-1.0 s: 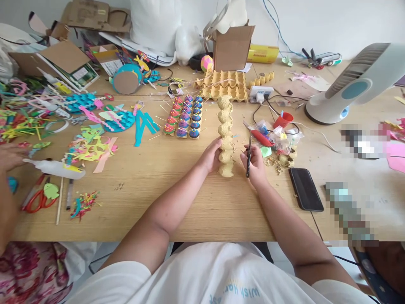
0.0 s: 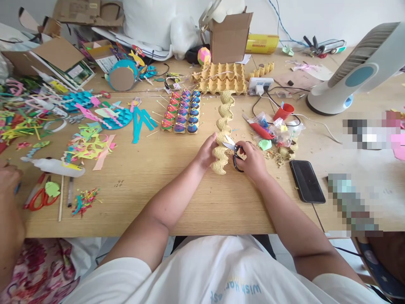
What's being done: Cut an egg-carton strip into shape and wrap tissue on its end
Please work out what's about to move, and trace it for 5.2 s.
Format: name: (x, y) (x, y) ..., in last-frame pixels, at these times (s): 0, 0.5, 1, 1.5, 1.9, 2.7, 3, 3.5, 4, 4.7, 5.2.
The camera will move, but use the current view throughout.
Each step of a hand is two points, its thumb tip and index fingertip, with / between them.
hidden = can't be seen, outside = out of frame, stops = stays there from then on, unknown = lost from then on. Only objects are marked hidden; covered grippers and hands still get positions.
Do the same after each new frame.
yellow egg-carton strip: (223, 133) (222, 133) (223, 132) (225, 132) (227, 134) (230, 136) (230, 136) (227, 136) (236, 143) (234, 149) (225, 146)
black-handled scissors: (235, 151) (236, 150) (243, 147) (239, 146) (242, 145) (241, 145) (242, 145) (246, 145) (255, 143) (252, 142) (245, 149)
left hand: (216, 134)/(226, 134) (216, 131)/(226, 133) (216, 131)/(225, 134) (219, 132)/(227, 135) (222, 134)/(229, 134) (229, 138)/(233, 137) (229, 137)/(231, 138) (224, 133)/(230, 137) (235, 145)/(236, 140) (232, 137)/(237, 141) (221, 131)/(229, 136)
right hand: (232, 154)/(234, 147) (235, 153)/(235, 147) (237, 149)/(240, 145) (236, 153)/(238, 143) (236, 150)/(239, 141) (241, 150)/(241, 141) (241, 151)/(242, 141) (236, 145)/(242, 142) (242, 142)/(250, 140) (240, 146)/(247, 141) (233, 150)/(241, 143)

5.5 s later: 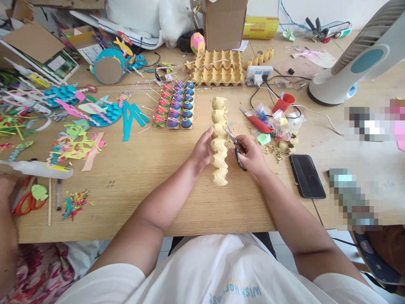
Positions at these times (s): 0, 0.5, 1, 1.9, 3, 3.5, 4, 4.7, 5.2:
black-handled scissors: (236, 145) (235, 146) (235, 146) (236, 146) (238, 146) (235, 145) (236, 144) (243, 140) (237, 144)
left hand: (213, 124)/(224, 129) (211, 125)/(222, 130) (210, 126)/(221, 127) (210, 127)/(221, 129) (215, 128)/(226, 129) (218, 130)/(232, 133) (219, 129)/(228, 129) (217, 128)/(228, 131) (217, 128)/(223, 120)
right hand: (229, 150)/(233, 142) (229, 150)/(232, 145) (230, 149)/(233, 144) (231, 149)/(235, 143) (230, 147)/(236, 141) (229, 148)/(234, 140) (231, 146)/(235, 141) (233, 142)/(240, 139) (230, 147)/(235, 140)

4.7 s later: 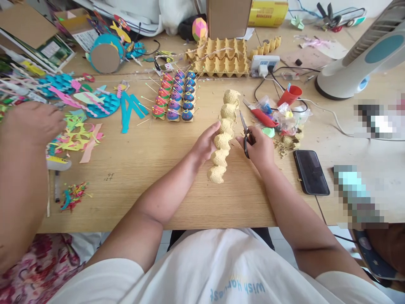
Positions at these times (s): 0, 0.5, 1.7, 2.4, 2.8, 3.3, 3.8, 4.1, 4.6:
yellow egg-carton strip: (225, 136) (218, 138) (215, 139) (215, 137) (215, 137) (216, 139) (215, 139) (215, 140) (217, 137)
black-handled scissors: (246, 134) (240, 138) (238, 140) (238, 140) (238, 140) (238, 141) (238, 140) (238, 140) (242, 139)
left hand: (219, 121)/(230, 124) (219, 121)/(225, 113) (218, 124)/(228, 118) (218, 124)/(228, 117) (218, 124)/(227, 118) (221, 125)/(231, 119) (220, 125)/(229, 118) (220, 125)/(229, 118) (219, 119)/(224, 114)

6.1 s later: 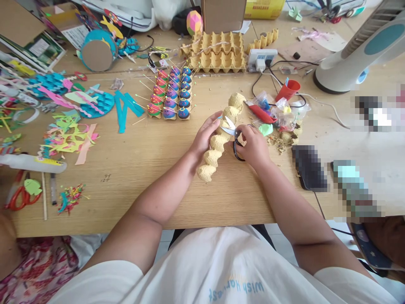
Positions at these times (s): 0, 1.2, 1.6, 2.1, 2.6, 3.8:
black-handled scissors: (235, 136) (233, 138) (233, 139) (233, 137) (234, 137) (243, 136)
right hand: (229, 140)/(234, 134) (231, 143)/(233, 132) (229, 143)/(232, 133) (231, 143)/(233, 133) (236, 141)/(235, 133) (232, 132)/(238, 125)

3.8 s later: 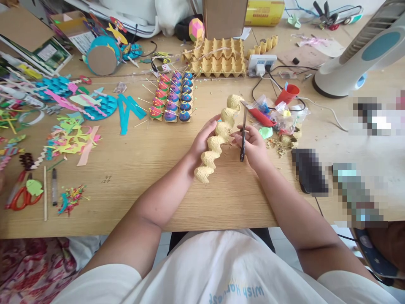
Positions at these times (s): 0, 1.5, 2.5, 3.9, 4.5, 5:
yellow egg-carton strip: (219, 138) (213, 131) (214, 131) (209, 132) (221, 142) (223, 146)
black-handled scissors: (243, 139) (239, 149) (239, 153) (240, 153) (257, 148) (258, 148)
left hand: (217, 119)/(219, 112) (208, 113)/(213, 106) (212, 111)/(215, 108) (206, 110)/(217, 115) (226, 126)/(230, 124) (229, 130)/(232, 127)
right hand: (232, 135)/(238, 128) (223, 149)/(237, 156) (224, 153)/(234, 157) (227, 160)/(237, 159) (244, 161)/(253, 157) (245, 158)/(254, 157)

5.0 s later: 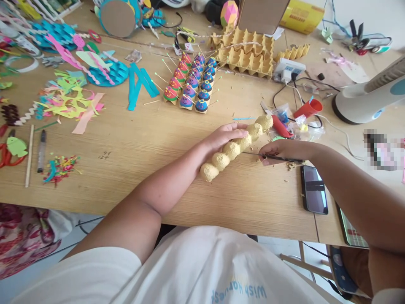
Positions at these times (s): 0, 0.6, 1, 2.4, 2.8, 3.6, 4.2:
yellow egg-carton strip: (237, 147) (238, 149) (238, 151) (237, 138) (236, 137) (235, 135) (234, 132)
black-handled scissors: (273, 157) (268, 157) (267, 159) (257, 139) (257, 140) (252, 140) (253, 148)
left hand: (250, 133)/(251, 130) (252, 138)/(252, 132) (252, 139)/(253, 133) (245, 120)/(245, 115) (241, 117)/(247, 114) unknown
right hand: (259, 165)/(266, 165) (257, 166)/(260, 165) (257, 167)/(262, 166) (241, 139)/(252, 135) (242, 139)/(252, 135) (238, 140)/(248, 136) (239, 142)/(248, 151)

